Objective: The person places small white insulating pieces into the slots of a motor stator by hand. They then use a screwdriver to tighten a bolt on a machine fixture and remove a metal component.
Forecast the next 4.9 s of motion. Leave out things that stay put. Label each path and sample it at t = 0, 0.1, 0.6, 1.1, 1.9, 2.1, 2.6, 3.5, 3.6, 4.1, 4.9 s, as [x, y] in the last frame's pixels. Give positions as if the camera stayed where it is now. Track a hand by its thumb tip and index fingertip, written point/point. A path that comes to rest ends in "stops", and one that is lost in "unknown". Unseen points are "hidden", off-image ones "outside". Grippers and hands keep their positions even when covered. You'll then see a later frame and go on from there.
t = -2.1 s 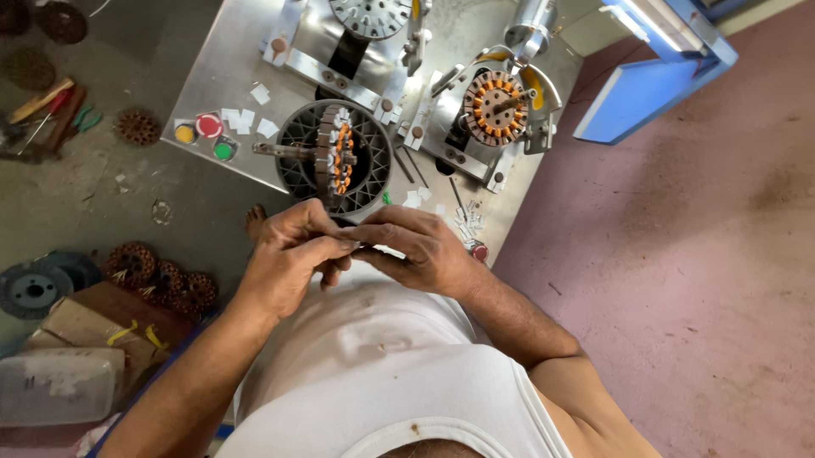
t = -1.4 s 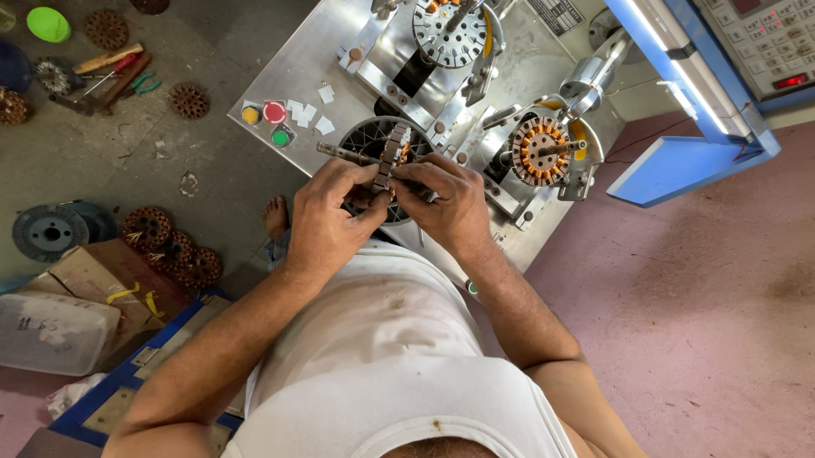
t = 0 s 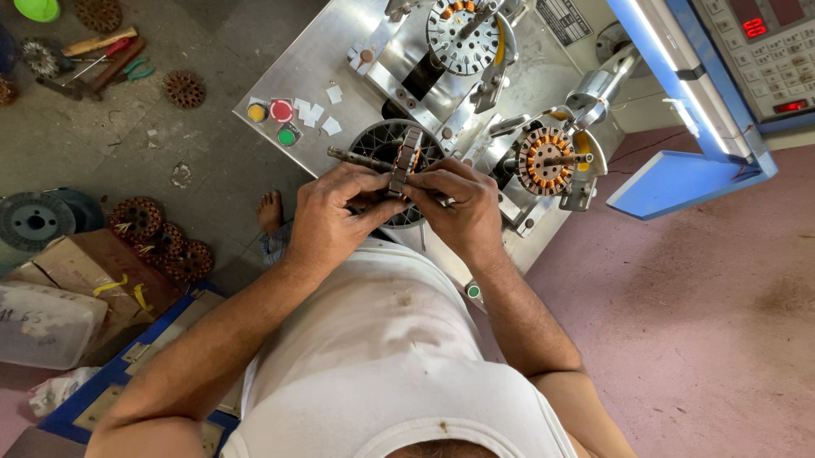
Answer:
small white insulating piece: [331, 126] [331, 126] [331, 126] [340, 131] [369, 229] [387, 238] [379, 243] [391, 184] [392, 184] [396, 182] [402, 179]
left hand: [400, 206]/[390, 179] [401, 205]/[389, 178] [400, 216]/[390, 181] [335, 131]/[339, 125] [353, 244]/[359, 235] [365, 256]/[380, 239] [376, 241]/[370, 239] [387, 200]/[377, 177] [386, 199]/[377, 174] [386, 201]/[380, 174] [396, 208]/[385, 171]
right hand: [408, 187]/[414, 178] [406, 187]/[414, 179] [416, 203]/[418, 192] [438, 237]/[442, 229] [379, 251]/[383, 235] [388, 251]/[393, 239] [379, 260]/[388, 241] [396, 187]/[402, 175] [399, 186]/[403, 172] [399, 190]/[401, 175] [408, 189]/[413, 176]

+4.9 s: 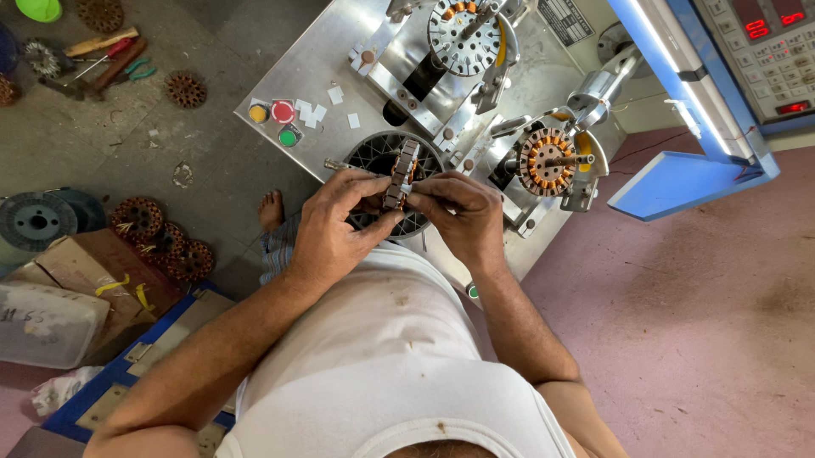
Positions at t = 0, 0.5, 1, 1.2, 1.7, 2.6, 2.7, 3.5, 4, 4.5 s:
copper-wound motor stator with shaft: [402, 174] [405, 175] [405, 180] [405, 178] [415, 198] [415, 198] [415, 198] [415, 198] [392, 176] [398, 176]
small white insulating piece: [320, 112] [320, 112] [320, 112] [320, 112] [338, 144] [368, 196] [374, 253] [377, 263] [386, 209] hidden
left hand: [399, 217]/[388, 181] [404, 219]/[389, 186] [405, 221]/[390, 187] [402, 221]/[390, 185] [332, 122]/[334, 107] [357, 200]/[363, 195] [365, 253]/[376, 242] [371, 255]/[361, 253] [386, 221]/[372, 202] [387, 221]/[374, 203]
right hand: [411, 198]/[416, 185] [407, 194]/[413, 183] [407, 201]/[412, 191] [412, 202]/[416, 191] [440, 232]/[442, 224] [402, 260]/[410, 248] [380, 265]/[388, 254] [377, 277]/[382, 249] [390, 213]/[397, 201] [395, 209]/[401, 196]

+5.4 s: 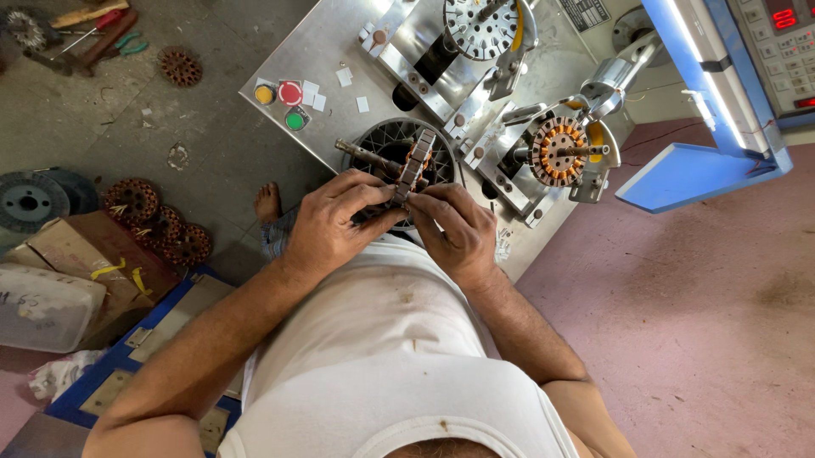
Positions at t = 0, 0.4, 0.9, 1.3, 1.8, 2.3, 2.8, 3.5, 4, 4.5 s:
copper-wound motor stator with shaft: [415, 165] [401, 177] [402, 164] [382, 161] [382, 161] [382, 161] [382, 161] [375, 158] stops
small white insulating piece: [318, 102] [318, 102] [318, 102] [325, 131] [332, 166] [340, 200] [362, 241] [377, 182] hidden hidden
left hand: [403, 215]/[391, 193] [394, 220]/[379, 189] [405, 179]/[401, 148] [298, 91]/[305, 80] [312, 88]/[314, 88] [343, 232]/[360, 210] [363, 243]/[356, 240] [368, 199]/[360, 182] [369, 196]/[365, 171] [375, 200]/[373, 168]
right hand: [409, 204]/[413, 194] [407, 200]/[416, 178] [410, 183]/[418, 169] [420, 193]/[428, 178] [418, 207]/[425, 195] [353, 238]/[360, 225] [373, 251]/[375, 244] [387, 190]/[395, 181] [390, 178]/[399, 166] [393, 185]/[397, 176]

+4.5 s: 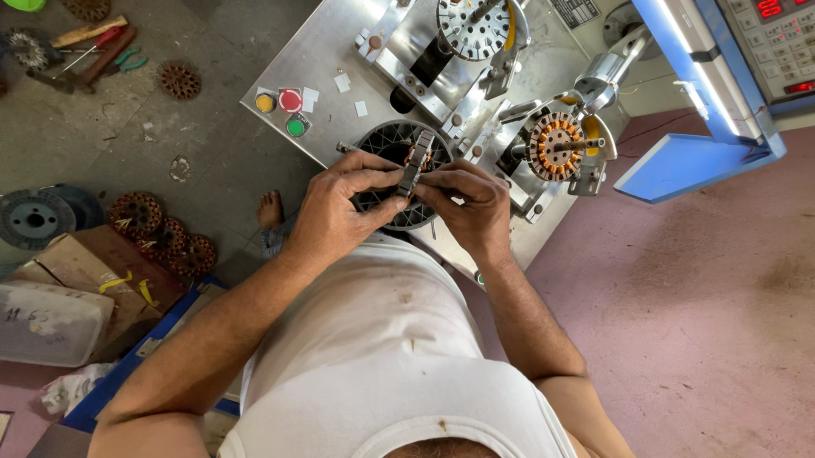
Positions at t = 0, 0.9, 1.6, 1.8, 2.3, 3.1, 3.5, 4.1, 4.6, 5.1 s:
copper-wound motor stator with shaft: [415, 164] [420, 179] [427, 188] [424, 183] [409, 156] [409, 156] [409, 156] [409, 156] [407, 171] [399, 163]
small white insulating piece: [311, 94] [311, 94] [311, 94] [320, 106] [343, 136] [391, 196] [404, 230] [393, 237] [414, 163] [411, 161]
left hand: [404, 204]/[401, 174] [403, 233]/[401, 172] [399, 200]/[419, 136] [337, 88]/[340, 78] [311, 89]/[313, 90] [372, 200]/[370, 194] [389, 238]/[392, 225] [381, 235]/[373, 235] [383, 232]/[410, 127] [390, 232]/[409, 124]
right hand: [418, 189]/[422, 180] [431, 198]/[437, 182] [425, 203]/[429, 193] [439, 206]/[443, 197] [441, 205]/[445, 200] [394, 222]/[402, 211] [408, 238]/[422, 237] [390, 253]/[395, 231] [412, 177]/[417, 164] [408, 169]/[412, 163]

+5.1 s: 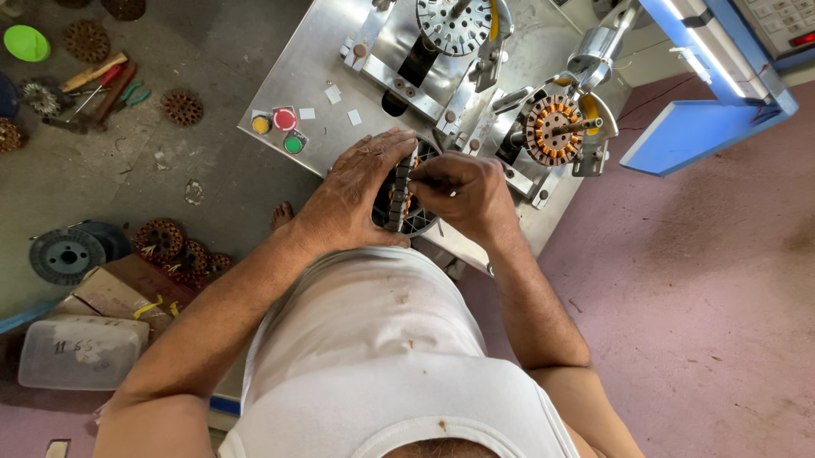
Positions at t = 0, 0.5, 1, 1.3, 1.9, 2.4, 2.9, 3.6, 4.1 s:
copper-wound motor stator with shaft: [404, 187] [403, 179] [396, 161] [397, 170] [437, 176] [437, 176] [437, 176] [417, 173] [415, 164]
small white insulating piece: [307, 113] [307, 113] [307, 113] [307, 113] [349, 150] [350, 179] [402, 249] [421, 187] hidden
left hand: [407, 246]/[410, 141] [396, 198]/[393, 162] [402, 200]/[396, 175] [394, 203]/[392, 176] [340, 195]/[337, 152] [340, 188]/[338, 177] [396, 247]/[393, 251] [414, 219]/[397, 194] [414, 214]/[399, 195]
right hand: [416, 183]/[418, 176] [426, 182]/[427, 171] [414, 191]/[417, 180] [423, 193]/[425, 185] [469, 215]/[474, 208] [455, 234]/[460, 225] [408, 249]/[408, 242] [421, 202]/[425, 191] [419, 192]/[423, 179]

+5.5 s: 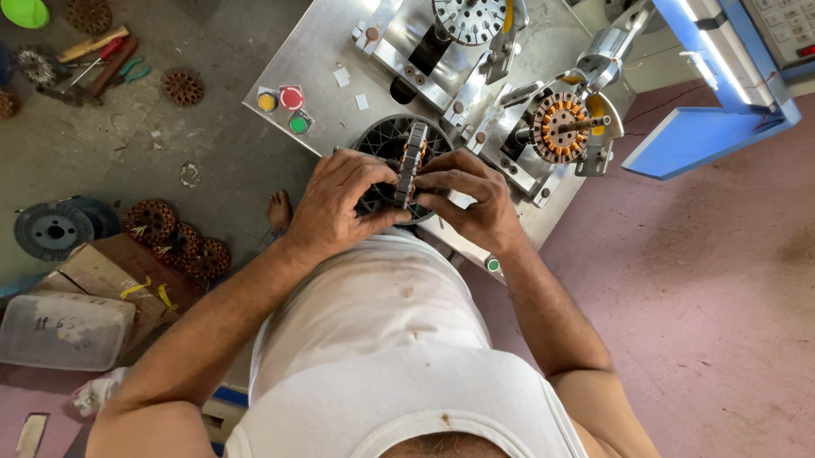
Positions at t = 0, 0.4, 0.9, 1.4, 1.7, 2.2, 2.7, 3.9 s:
copper-wound motor stator with shaft: [411, 165] [413, 168] [420, 173] [414, 156] [414, 156] [414, 156] [414, 156] [396, 142]
small white insulating piece: [362, 100] [362, 100] [362, 100] [347, 106] [338, 110] [395, 229] [407, 230] hidden
left hand: [408, 225]/[393, 178] [412, 224]/[404, 149] [347, 80]/[351, 70] [358, 103]/[358, 96] [331, 130]/[325, 122] [381, 244]/[383, 223] [392, 228]/[383, 235] [394, 198]/[387, 164]
right hand: [418, 198]/[422, 177] [423, 179]/[428, 167] [444, 190]/[450, 177] [440, 213]/[447, 203] [425, 228]/[425, 220] [397, 249]/[399, 238] [402, 255]/[406, 231] [408, 168]/[412, 161]

